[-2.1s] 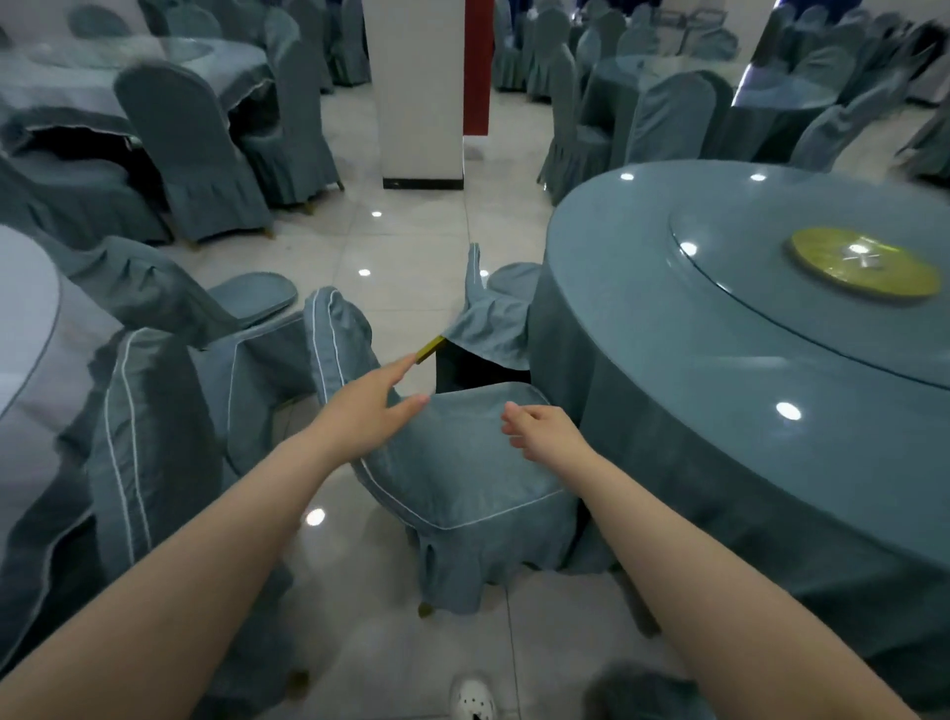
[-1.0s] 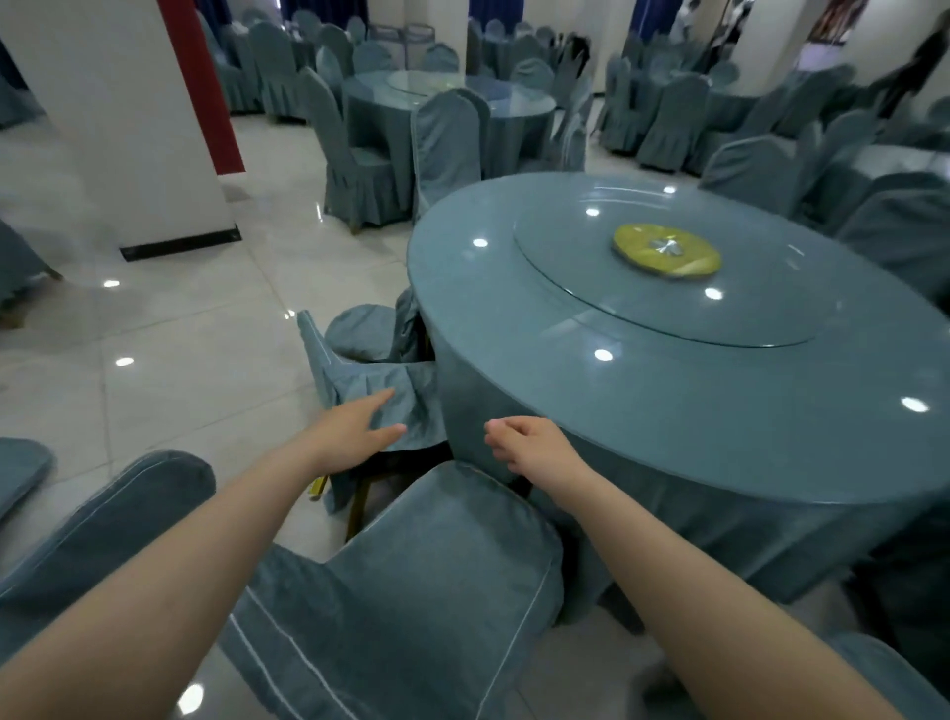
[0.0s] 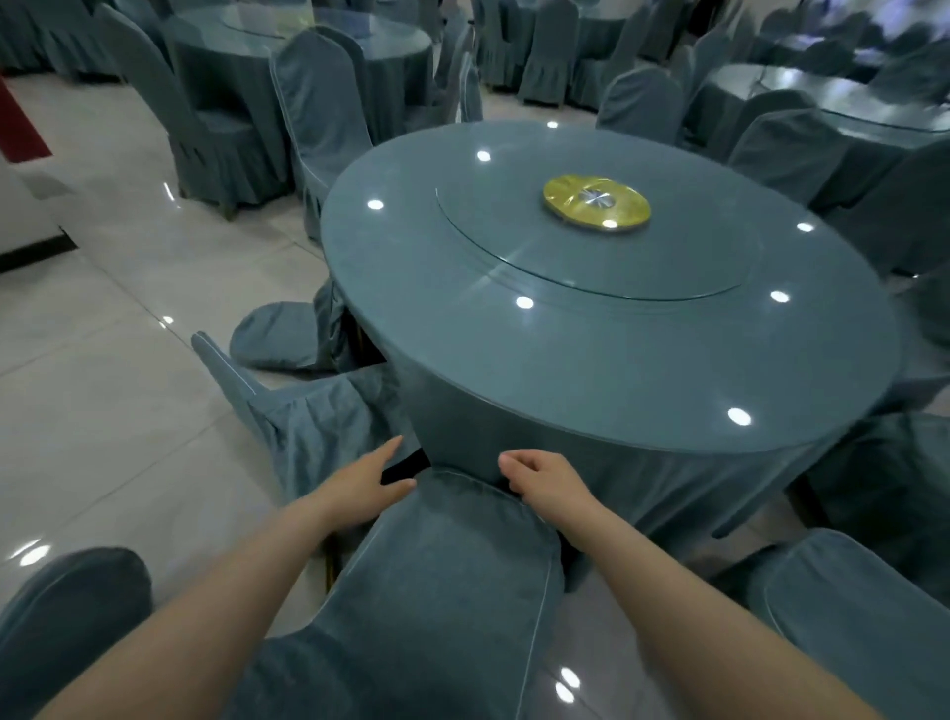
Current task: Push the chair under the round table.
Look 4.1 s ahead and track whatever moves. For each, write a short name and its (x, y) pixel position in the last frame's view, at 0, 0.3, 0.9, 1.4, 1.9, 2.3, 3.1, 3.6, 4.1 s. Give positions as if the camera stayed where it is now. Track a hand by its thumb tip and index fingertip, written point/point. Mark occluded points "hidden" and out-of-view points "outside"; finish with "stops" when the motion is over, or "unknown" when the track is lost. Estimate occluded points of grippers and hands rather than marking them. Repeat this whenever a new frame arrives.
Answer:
left hand: (417, 481)/(400, 431) (397, 489)/(383, 439) (324, 536)/(306, 469) (293, 485)/(285, 424) (96, 394)/(107, 355) (98, 337)/(109, 309) (129, 256)/(137, 248) (140, 265)/(154, 265) (151, 302)/(161, 301)
right hand: (499, 457)/(492, 459) (470, 457)/(467, 471) (407, 500)/(403, 500) (369, 446)/(372, 442) (185, 357)/(198, 362) (197, 305)/(198, 316) (223, 253)/(227, 259) (199, 287)/(214, 297) (191, 328)/(210, 329)

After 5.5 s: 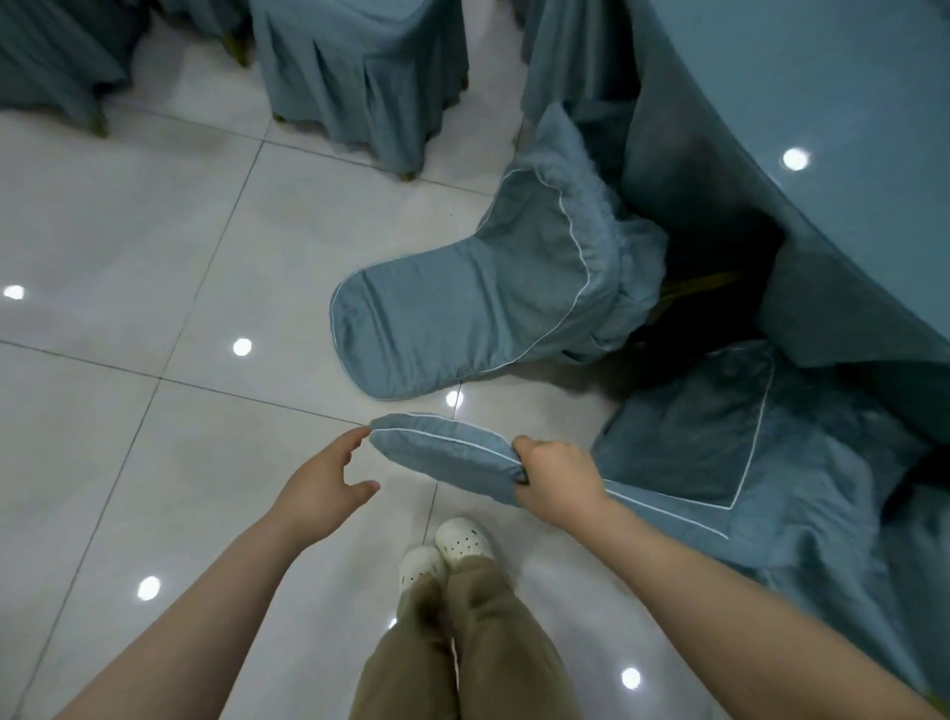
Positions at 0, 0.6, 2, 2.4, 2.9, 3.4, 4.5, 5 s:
chair with blue-grey cover: (698, 468) (677, 462) (762, 489) (775, 511) (795, 528) (793, 537) (742, 594) (735, 623)
left hand: (378, 480)/(368, 420) (378, 423)/(365, 374) outside outside outside outside outside outside
right hand: (516, 472)/(517, 457) (562, 508)/(572, 484) outside outside outside outside outside outside

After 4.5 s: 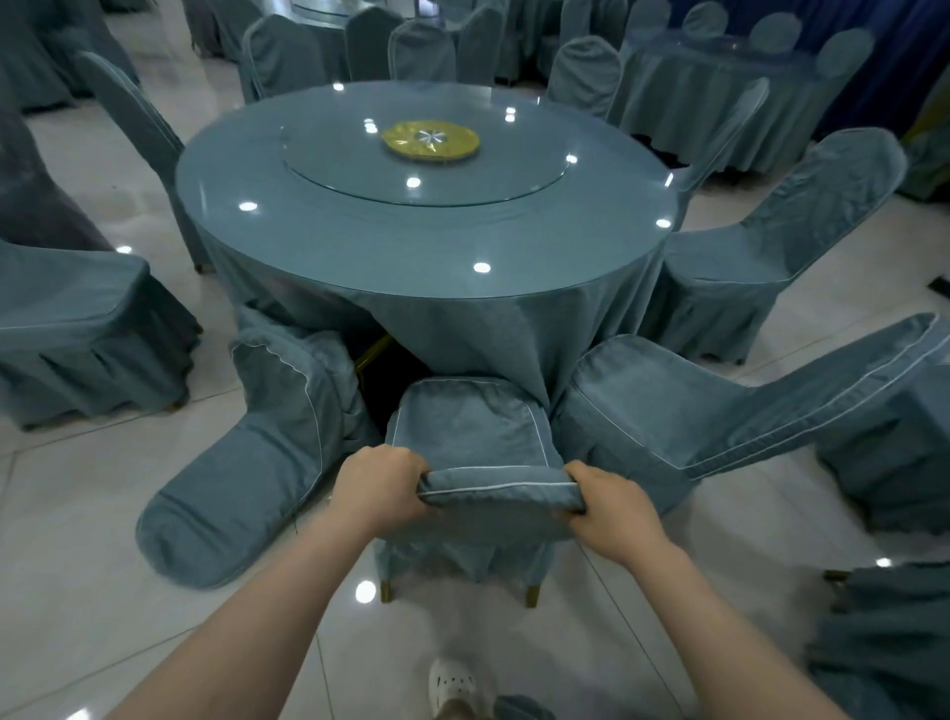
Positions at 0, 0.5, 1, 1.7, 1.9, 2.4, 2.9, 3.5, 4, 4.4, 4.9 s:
chair with blue-grey cover: (468, 472) (458, 506) (653, 533) stops
chair with blue-grey cover: (267, 453) (267, 453) (267, 453) (267, 453) (267, 453) (267, 453) (267, 453) (254, 445) (269, 450) (262, 451) (218, 433)
left hand: (442, 504)/(417, 485) (430, 544)/(417, 462) (327, 568)/(284, 488) (103, 517)/(58, 456) (51, 493)/(21, 440) outside (50, 492)/(78, 461) (148, 507)/(157, 490) (166, 509)/(166, 502) (154, 507)/(164, 505) (105, 489)/(110, 493)
right hand: (556, 512)/(568, 493) (500, 521)/(512, 456) (393, 529)/(416, 445) (187, 469)/(186, 410) (155, 449)/(154, 399) (97, 441)/(115, 404) (116, 506)/(149, 483) (215, 538)/(243, 535) (238, 539)/(251, 544) (233, 541)/(238, 543) (150, 543)/(203, 524)

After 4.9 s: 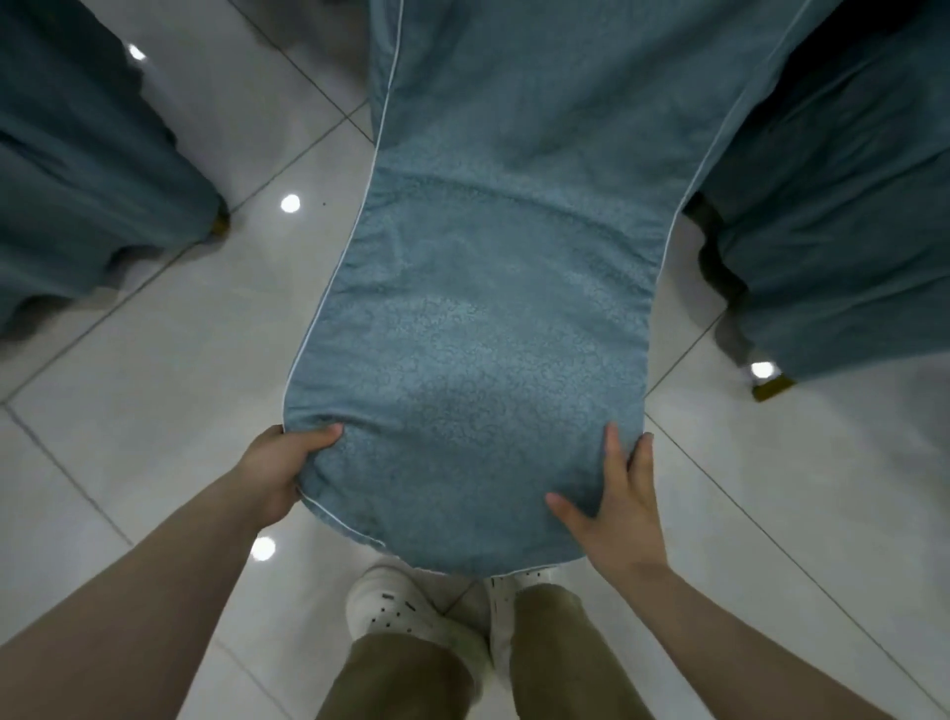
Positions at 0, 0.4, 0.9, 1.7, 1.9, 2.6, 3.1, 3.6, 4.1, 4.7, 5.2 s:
chair with blue-grey cover: (520, 223) (541, 166) (618, 57) (667, 40) (677, 59) (653, 243) (593, 290) (578, 264) (590, 303) (568, 348) (513, 326)
left hand: (344, 430)/(339, 427) (317, 410)/(313, 408) (332, 381)/(312, 390) unknown
right hand: (544, 491)/(615, 420) (560, 586)/(609, 435) (922, 539)/outside unknown

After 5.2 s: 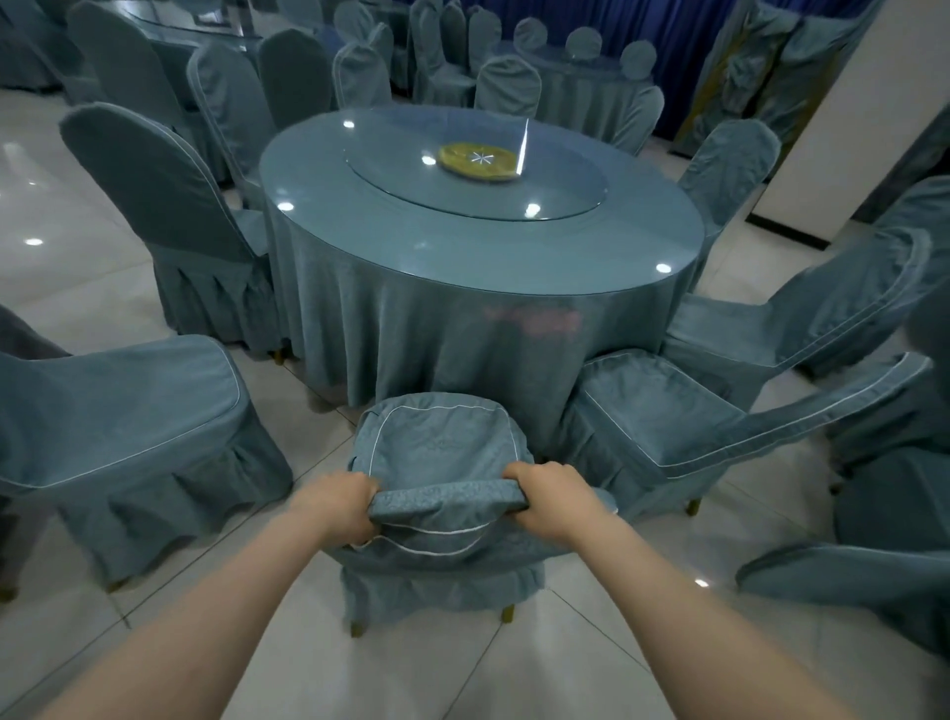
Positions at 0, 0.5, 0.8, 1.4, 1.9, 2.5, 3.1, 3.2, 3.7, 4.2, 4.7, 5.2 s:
chair with blue-grey cover: (668, 428) (668, 428) (668, 428) (668, 428) (668, 428) (668, 428) (668, 428) (668, 428) (668, 428) (666, 428) (667, 440) (669, 459)
chair with blue-grey cover: (442, 502) (415, 501) (425, 497) (437, 514) (451, 528) (400, 502) stops
left hand: (373, 526)/(374, 514) (364, 476)/(354, 504) (380, 452)/(386, 450) (381, 512)/(400, 498) (417, 539)/(422, 462) (706, 510)/(672, 464) (819, 458)/(781, 425) (835, 443)/(794, 412) (895, 411)/(854, 376) (873, 393)/(860, 376) (898, 405)/(889, 399) (915, 431)/(903, 427)
right hand: (505, 508)/(499, 487) (478, 506)/(486, 470) (490, 478)/(488, 469) (492, 516)/(491, 508) (481, 545)/(495, 475) (814, 523)/(787, 502) (913, 459)/(893, 443) (931, 435)/(911, 421) (944, 384)/(923, 354) (917, 379)/(895, 349) (930, 382)/(903, 370) (945, 412)/(926, 399)

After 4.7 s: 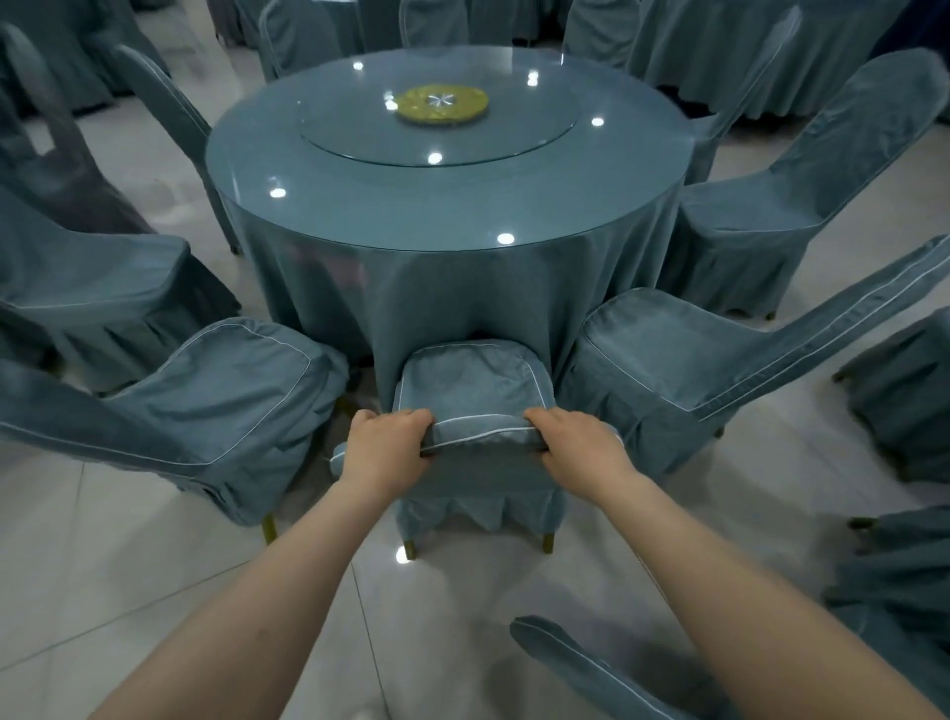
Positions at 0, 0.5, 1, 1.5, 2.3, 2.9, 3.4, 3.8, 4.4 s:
chair with blue-grey cover: (475, 442) (455, 460) stops
left hand: (430, 442)/(425, 431) (373, 471)/(373, 462) (404, 509)/(410, 448) (493, 391)/(480, 355) (532, 287)/(517, 250) (647, 260)/(621, 229) (722, 237)/(694, 211) (745, 236)/(721, 212) (855, 260)/(831, 264)
right hand: (547, 441)/(527, 412) (490, 479)/(479, 452) (490, 474)/(499, 426) (582, 412)/(578, 398) (626, 279)/(627, 271) (726, 238)/(716, 231) (820, 216)/(806, 213) (832, 209)/(817, 207) (892, 230)/(874, 242)

